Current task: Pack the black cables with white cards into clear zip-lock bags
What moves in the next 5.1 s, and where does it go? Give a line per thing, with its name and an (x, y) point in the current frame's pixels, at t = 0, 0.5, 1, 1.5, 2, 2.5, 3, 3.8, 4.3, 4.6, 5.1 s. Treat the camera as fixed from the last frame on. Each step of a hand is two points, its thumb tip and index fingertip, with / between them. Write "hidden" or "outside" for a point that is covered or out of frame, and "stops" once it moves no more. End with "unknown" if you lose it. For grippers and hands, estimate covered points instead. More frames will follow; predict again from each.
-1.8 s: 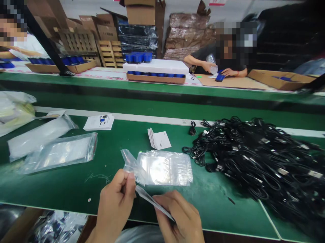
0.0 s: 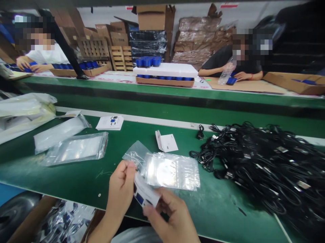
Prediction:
clear zip-lock bag: (137, 155) (141, 162) (143, 165) (152, 172) (148, 175) (145, 189) (149, 188) (146, 182) (154, 188) (158, 193) (159, 209)
white printed card: (145, 192) (155, 197) (162, 199) (160, 199) (154, 184) (140, 187) (142, 183) (141, 179) (149, 181) (150, 187) (159, 212)
coiled black cable: (201, 132) (201, 132) (201, 132) (201, 132) (201, 132) (201, 132) (193, 132) (163, 192) (157, 190) (159, 195) (154, 208)
left hand: (134, 163)/(134, 174) (142, 180)/(143, 190) (150, 190)/(152, 198) (149, 195)/(154, 198) (152, 200)/(158, 204) unknown
right hand: (148, 209)/(149, 195) (166, 205)/(157, 196) (168, 204)/(158, 208) (166, 211)/(152, 197) (170, 200)/(165, 202) (165, 196)/(161, 201) (195, 132)/(198, 129) (181, 202)/(169, 190) (173, 202)/(166, 205) (170, 207)/(171, 215) (171, 207)/(172, 209)

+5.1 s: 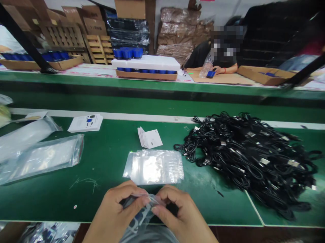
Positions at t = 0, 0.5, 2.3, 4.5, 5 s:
clear zip-lock bag: (141, 211) (148, 210) (152, 205) hidden hidden
white printed card: (141, 214) (147, 212) hidden hidden hidden
coiled black cable: (136, 211) (145, 212) (151, 214) hidden hidden
clear zip-lock bag: hidden hidden (150, 170) (125, 188) (130, 189)
left hand: (147, 195)/(148, 202) (137, 192)/(141, 198) (145, 202)/(151, 201) (135, 190)/(139, 179) (125, 186)/(122, 172)
right hand: (153, 206)/(154, 208) (162, 192)/(159, 201) (160, 208)/(149, 209) (145, 221)/(141, 207) (149, 196)/(158, 179)

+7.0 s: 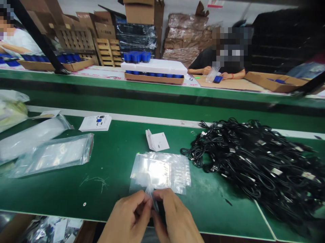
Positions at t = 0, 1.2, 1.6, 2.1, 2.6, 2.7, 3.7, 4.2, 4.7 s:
clear zip-lock bag: (150, 191) (140, 185) (120, 162) (110, 152) (123, 157) (123, 160) (129, 177) (134, 190) (138, 176)
white printed card: hidden (155, 140) (148, 179) (129, 198) (137, 194) (143, 203) (137, 183) (133, 190) (136, 175)
left hand: (151, 200)/(148, 217) (139, 193)/(134, 211) (119, 168)/(125, 176) (109, 164)/(114, 169) (120, 168)/(122, 174) (122, 169)/(123, 179) (141, 197)/(145, 199) unknown
right hand: (160, 210)/(150, 197) (150, 133)/(151, 136) (155, 171)/(155, 181) (129, 222)/(138, 186) (143, 203)/(139, 212) (153, 206)/(144, 202) (163, 207)/(150, 201) (152, 195)/(148, 199) (215, 170)/(215, 161)

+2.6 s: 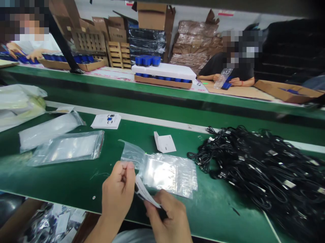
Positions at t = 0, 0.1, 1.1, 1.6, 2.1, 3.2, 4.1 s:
clear zip-lock bag: (133, 155) (133, 158) (138, 175) (143, 188) (146, 175) (146, 180) (151, 183)
white printed card: (145, 192) (152, 201) (145, 182) (142, 188) (145, 173) (143, 177) (147, 177)
left hand: (130, 165)/(132, 171) (132, 166)/(133, 176) (149, 196)/(152, 198) unknown
right hand: (151, 202)/(147, 210) (162, 205)/(154, 200) (170, 208)/(157, 200) (159, 195)/(156, 198) (224, 176)/(225, 168) (169, 202)/(159, 189) (167, 198)/(167, 181)

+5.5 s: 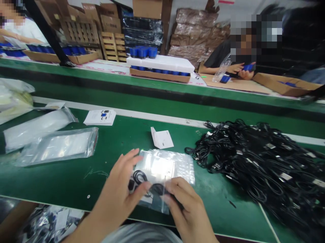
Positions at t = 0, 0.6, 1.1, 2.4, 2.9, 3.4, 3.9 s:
clear zip-lock bag: (149, 191) (152, 191) (149, 202) (161, 190) (160, 198) (159, 201) (157, 200)
white printed card: (144, 191) (146, 193) (146, 204) hidden (159, 204) (159, 205) (157, 204)
coiled black cable: (144, 184) (143, 189) (147, 202) (161, 198) (159, 202) (159, 204) (156, 201)
left hand: (146, 180)/(143, 161) (147, 176)/(134, 182) (150, 191)/(150, 184) (162, 184)/(160, 197) (156, 182)/(158, 191) (156, 185)/(158, 191) (152, 181)/(154, 188)
right hand: (167, 194)/(157, 192) (172, 193)/(168, 182) (166, 197)/(165, 206) (167, 185)/(161, 192) (169, 183)/(164, 190) (167, 185)/(164, 193) (169, 185)/(166, 193)

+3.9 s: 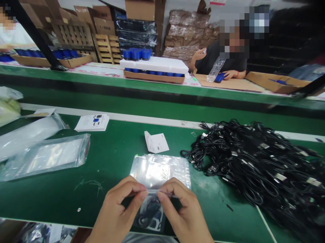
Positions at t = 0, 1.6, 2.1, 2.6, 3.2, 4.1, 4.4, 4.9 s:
clear zip-lock bag: (154, 173) (147, 188) (132, 234) (135, 240) (149, 212) (135, 186) (131, 188) (118, 170)
left hand: (146, 190)/(147, 197) outside/(129, 222) (126, 228)/(149, 219) outside/(140, 235) (151, 227)/(150, 241) (127, 200)/(126, 216) (127, 195)/(126, 211) (115, 177)/(121, 188)
right hand: (162, 193)/(159, 202) (152, 223)/(145, 211) unknown

